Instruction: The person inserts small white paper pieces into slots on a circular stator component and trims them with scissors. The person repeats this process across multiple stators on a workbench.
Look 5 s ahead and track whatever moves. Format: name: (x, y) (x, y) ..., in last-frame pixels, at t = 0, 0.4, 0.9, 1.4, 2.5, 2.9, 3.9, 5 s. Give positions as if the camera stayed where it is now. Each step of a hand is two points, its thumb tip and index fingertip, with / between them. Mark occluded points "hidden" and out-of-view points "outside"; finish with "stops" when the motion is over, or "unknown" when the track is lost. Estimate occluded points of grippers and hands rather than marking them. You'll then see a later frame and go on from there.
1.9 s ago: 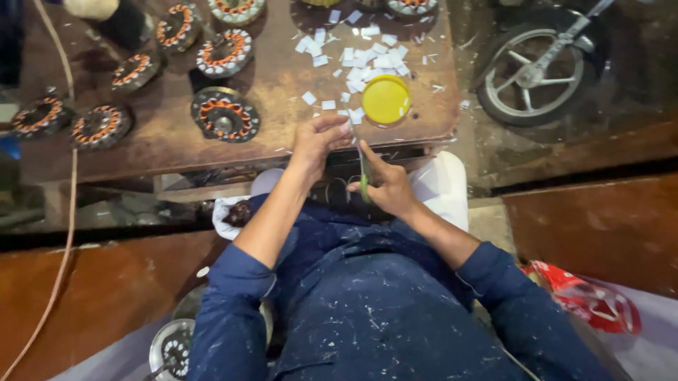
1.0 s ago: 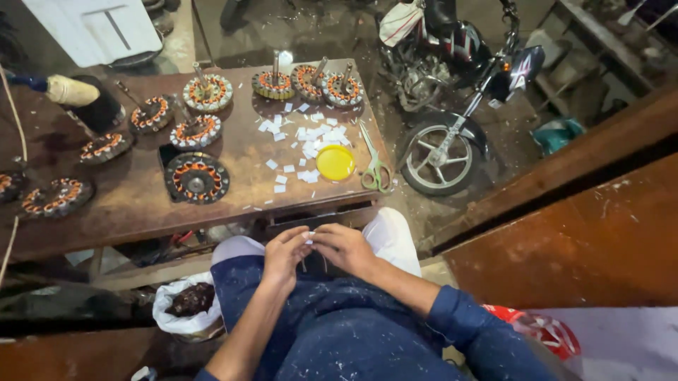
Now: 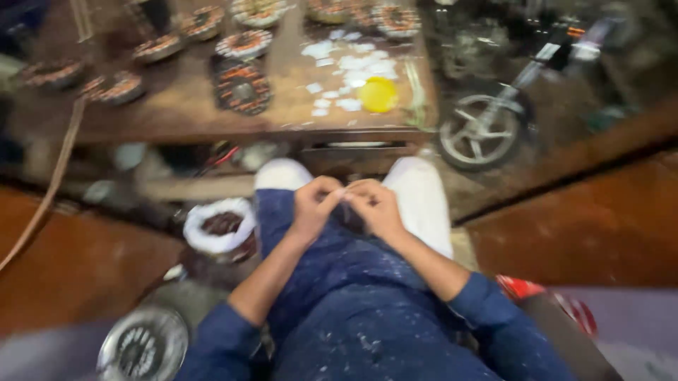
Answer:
black stator with copper windings: (243, 90) (243, 90) (260, 109) (263, 102) (263, 102) (268, 104) (267, 102) (270, 107)
small white paper piece: (344, 196) (348, 182) (349, 158) hidden hidden hidden hidden hidden
small white paper piece: (314, 88) (314, 88) (314, 88) (314, 88) (314, 88) (306, 99) (259, 86) (257, 84)
left hand: (341, 192)/(341, 194) (285, 137)/(271, 124) (241, 93)/(236, 87) (245, 106)/(251, 95) (257, 101)/(252, 97) (256, 103)/(248, 97) (255, 107)/(260, 96) (254, 110)/(259, 97)
right hand: (351, 198)/(351, 197) (354, 184)/(354, 182) (353, 161)/(354, 156) (273, 103)/(274, 98) (311, 85)/(307, 80) (315, 105)/(312, 95) (272, 102)/(272, 95) (268, 108)/(266, 100)

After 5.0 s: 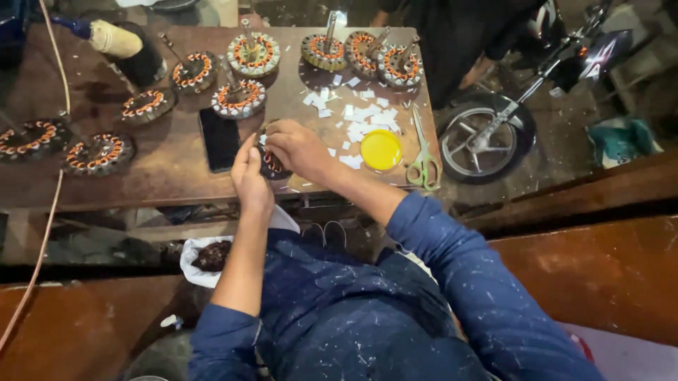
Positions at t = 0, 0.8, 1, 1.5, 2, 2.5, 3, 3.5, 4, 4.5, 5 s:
black stator with copper windings: (273, 155) (275, 153) (273, 145) (275, 149) (274, 150) (278, 144) (274, 141) (276, 143) (273, 149) (272, 141) (278, 151)
small white paper piece: (315, 161) (315, 161) (315, 161) hidden hidden hidden hidden (274, 135) (269, 136) hidden hidden
left hand: (254, 146)/(259, 131) (255, 136)/(254, 131) (250, 137)/(252, 126) (259, 140)/(264, 129) (257, 140)/(259, 126) (258, 136)/(252, 129) (252, 134)/(243, 125) (269, 132)/(275, 133) (258, 141)/(261, 130) (247, 142)/(253, 128) (254, 138)/(257, 134)
right hand: (269, 149)/(267, 141) (330, 156)/(332, 152) (320, 132)/(320, 126) (271, 139)/(273, 133) (265, 137)/(266, 135) (286, 131)/(286, 120) (318, 151)/(316, 144) (282, 146)/(280, 132) (276, 139)/(274, 134) (259, 151)/(255, 146) (319, 139)/(318, 134)

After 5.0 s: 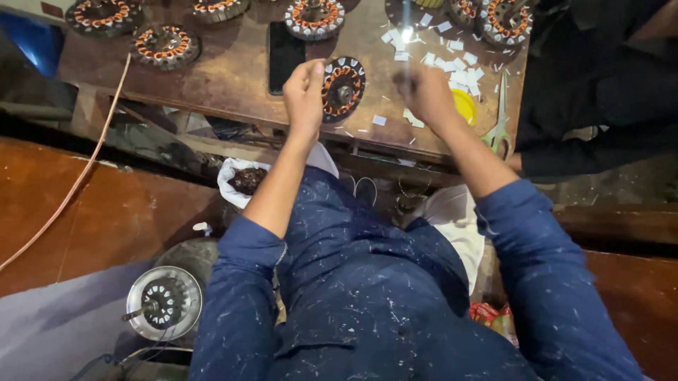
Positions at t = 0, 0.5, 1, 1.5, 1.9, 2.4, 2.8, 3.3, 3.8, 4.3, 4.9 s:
black stator with copper windings: (341, 89) (337, 84) (334, 86) (329, 82) (333, 83) (342, 84) (341, 82) (359, 93) (366, 93) (367, 86) (366, 94)
small white paper piece: (379, 120) (370, 88) (326, 66) (322, 68) (318, 70) hidden hidden hidden hidden hidden hidden
small white paper piece: hidden hidden hidden hidden hidden hidden hidden (406, 112) (406, 112) (385, 94) (384, 97)
small white paper piece: hidden hidden hidden hidden hidden hidden hidden hidden hidden (383, 91) (364, 73)
left hand: (319, 68)/(322, 64) (313, 64)/(313, 50) (319, 73)/(330, 63) (314, 71)/(321, 56) (312, 73)/(320, 59) (329, 67)/(322, 61) (324, 65)/(316, 56) (340, 70)/(341, 63) (358, 79)/(350, 61) (382, 99)/(376, 92) (359, 76)/(360, 76)
right hand: (388, 86)/(389, 80) (379, 88)/(379, 81) (332, 72)/(336, 68) (322, 67)/(326, 64) (325, 72)/(321, 61) (415, 84)/(413, 81) (414, 118)/(413, 111) (410, 110)/(413, 105) (412, 115)/(414, 103) (393, 98)/(390, 88) (387, 98)/(388, 83)

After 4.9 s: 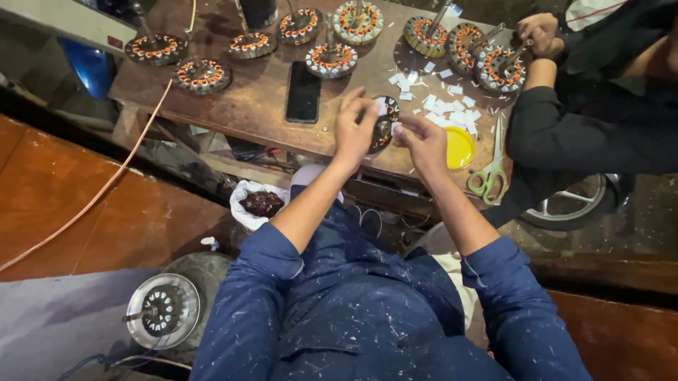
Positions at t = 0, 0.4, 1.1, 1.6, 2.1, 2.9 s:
small white paper piece: (396, 128) (386, 110) (375, 102) (374, 105) hidden hidden
small white paper piece: (380, 106) (365, 103) (359, 103) (358, 103) (375, 117) (369, 104)
left hand: (376, 108)/(377, 108) (358, 100)/(365, 104) (353, 106)/(362, 106) (354, 103)/(363, 103) (371, 112)/(377, 120) (363, 100)/(370, 101)
right hand: (398, 128)/(400, 117) (389, 116)/(392, 110) (379, 108)/(382, 106) (377, 113)/(378, 102) (380, 129)/(380, 115) (381, 123)/(382, 118)

